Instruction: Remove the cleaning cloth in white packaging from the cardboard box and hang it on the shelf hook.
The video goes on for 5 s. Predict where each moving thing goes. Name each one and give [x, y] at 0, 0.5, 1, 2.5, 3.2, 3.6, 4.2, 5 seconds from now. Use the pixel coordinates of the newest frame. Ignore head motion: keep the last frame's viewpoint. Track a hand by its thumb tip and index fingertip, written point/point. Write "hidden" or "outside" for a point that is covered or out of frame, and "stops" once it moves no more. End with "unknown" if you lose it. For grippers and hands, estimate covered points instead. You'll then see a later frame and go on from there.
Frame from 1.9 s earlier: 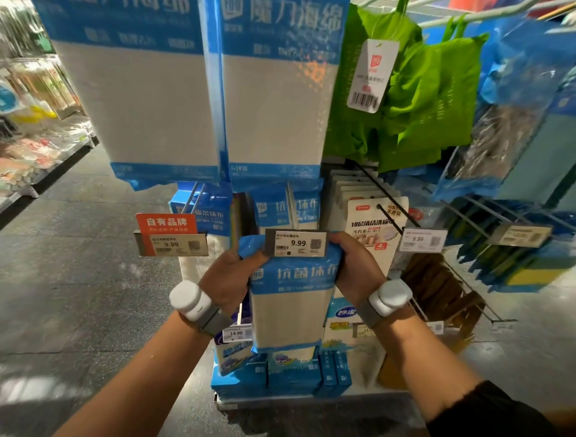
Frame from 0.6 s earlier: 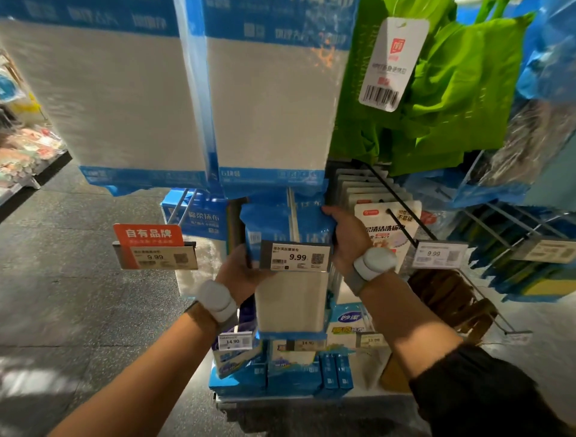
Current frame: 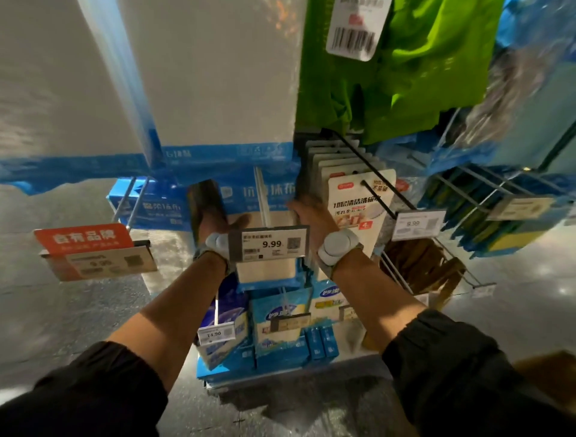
right hand: [282, 201]/[281, 201] [328, 243]/[314, 252] [551, 353]/[529, 384] outside outside outside outside outside

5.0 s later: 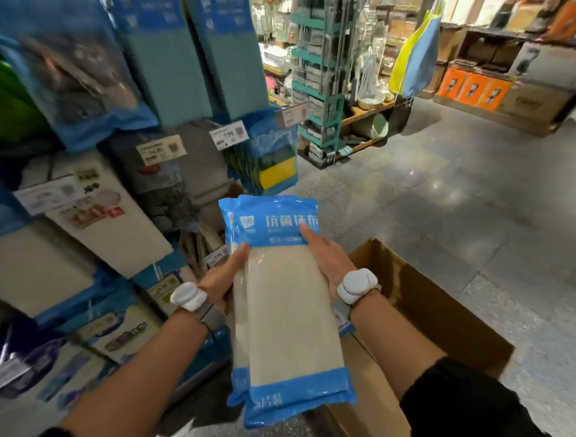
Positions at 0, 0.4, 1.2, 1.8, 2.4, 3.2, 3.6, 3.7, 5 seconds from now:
white cleaning cloth pack with blue ends: [290, 311] [160, 337] [53, 320] outside outside outside outside outside outside
white cleaning cloth pack with blue ends: [238, 306] [128, 324] outside outside outside outside outside outside outside
left hand: [252, 247]/[257, 257] [149, 269]/[167, 273] outside outside outside outside outside outside outside
right hand: [298, 227]/[297, 240] [202, 219]/[203, 222] [105, 227]/[116, 227] outside outside outside outside outside outside

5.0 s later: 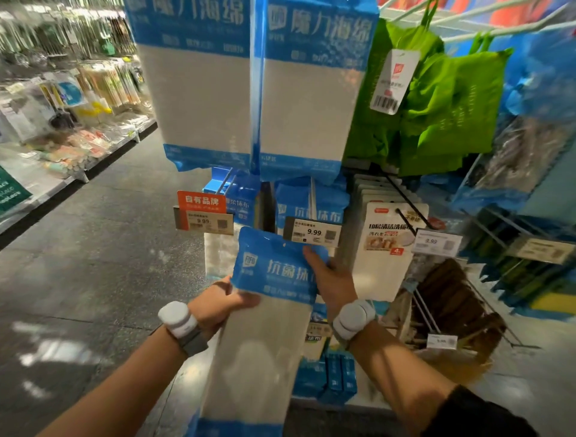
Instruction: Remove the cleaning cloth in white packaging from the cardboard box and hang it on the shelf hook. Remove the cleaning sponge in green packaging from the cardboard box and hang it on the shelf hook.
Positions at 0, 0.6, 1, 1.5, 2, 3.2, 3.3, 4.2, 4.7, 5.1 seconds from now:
white cleaning cloth pack with blue ends: [261, 338] [273, 330] [287, 318] [304, 294] [306, 257] [310, 201] [310, 201] hidden hidden hidden
white cleaning cloth pack with blue ends: hidden [216, 353] [215, 345] [227, 327] [233, 316] [306, 294] [304, 288] [308, 259] [305, 255] [310, 256]
left hand: [260, 302]/[261, 281] [257, 275]/[258, 285] [271, 259]/[261, 274] [254, 262]/[247, 273] [232, 257]/[229, 265] [282, 232]/[290, 233] [282, 224]/[288, 227] [295, 258]/[284, 243] [299, 261]/[281, 252] [323, 273]/[323, 293]
right hand: [304, 250]/[304, 262] [316, 245]/[314, 241] [328, 232]/[320, 228] [323, 205]/[324, 207] [324, 184]/[332, 188] [342, 231]/[327, 229] [339, 224]/[324, 226] [317, 256]/[329, 241] [316, 259]/[333, 244] [349, 269]/[344, 279]

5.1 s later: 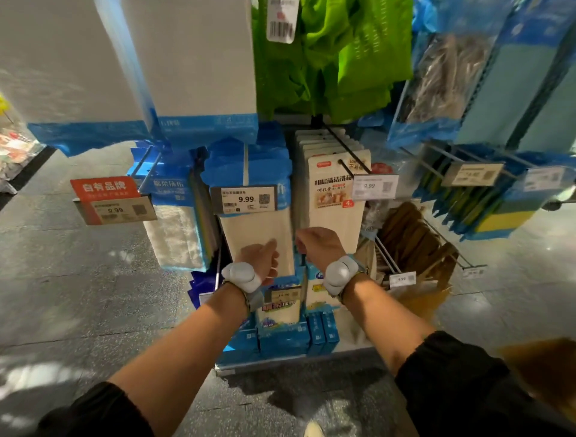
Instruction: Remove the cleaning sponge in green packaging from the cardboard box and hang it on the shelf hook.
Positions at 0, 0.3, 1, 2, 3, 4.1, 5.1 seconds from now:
green sponge pack with blue wrapper: hidden [512, 393] [512, 393] [477, 402] [560, 410] [505, 305] [503, 200]
green sponge pack with blue wrapper: hidden hidden hidden hidden [507, 378] [426, 294] [485, 256]
left hand: [272, 240]/[275, 259] [348, 258]/[351, 278] [526, 374]/[522, 387] [467, 392]/[440, 364] [554, 362]/[526, 366] [443, 262]/[433, 254] [502, 246]/[492, 227]
right hand: [298, 230]/[295, 241] [378, 231]/[356, 264] outside [486, 396]/[476, 407] [565, 410]/[546, 402] [522, 245]/[509, 244] [508, 185]/[509, 179]

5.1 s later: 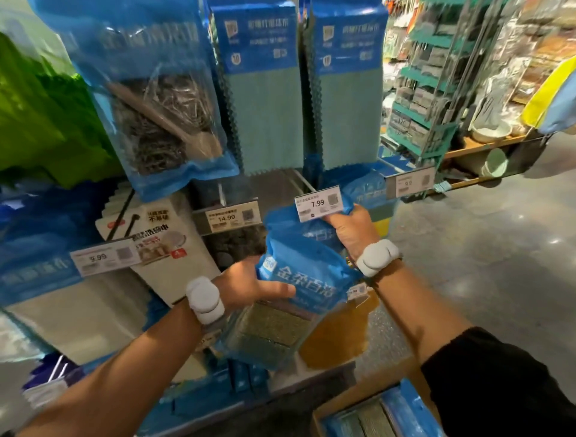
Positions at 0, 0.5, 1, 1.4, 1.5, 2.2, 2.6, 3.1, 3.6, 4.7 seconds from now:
green sponge pack with blue wrapper: [308, 232] [314, 228] [284, 201] [293, 191] [293, 191] hidden hidden hidden hidden hidden
green sponge pack with blue wrapper: [284, 305] [281, 299] [281, 306] [316, 299] [317, 288] [303, 255] [295, 235] [288, 213] stops
green sponge pack with blue wrapper: [378, 419] [378, 419] [378, 419] [378, 419] [378, 419] [378, 419] [378, 419] [378, 419] [378, 419] [421, 433]
left hand: [296, 291]/[295, 267] [288, 282]/[291, 264] [288, 265]/[284, 258] [318, 267]/[315, 253] [320, 260]/[314, 245] [299, 236]/[293, 226] [290, 213]/[269, 207] [350, 289]/[350, 302] [394, 422]/[386, 423] [402, 405]/[390, 406]
right hand: [318, 212]/[317, 206] [325, 208]/[324, 206] [322, 195]/[321, 187] [340, 221]/[332, 228] [341, 211]/[330, 218] [316, 184]/[316, 198] [326, 214]/[327, 218] [381, 275]/[376, 277] [414, 427]/outside [430, 423]/[427, 428]

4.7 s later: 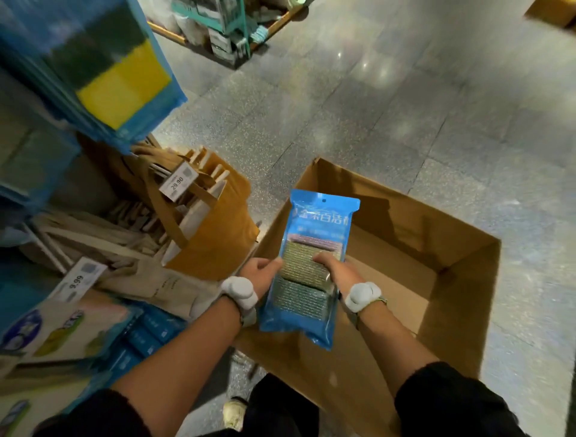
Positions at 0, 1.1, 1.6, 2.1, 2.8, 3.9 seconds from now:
green sponge pack with blue wrapper: [308, 268] [126, 285] [51, 140] outside outside outside
green sponge pack with blue wrapper: hidden [24, 339] outside outside outside outside
left hand: [283, 258]/[276, 265] outside/[38, 206] outside outside outside outside
right hand: [311, 255]/[313, 259] [76, 142]/[87, 144] outside/[3, 61] outside outside outside

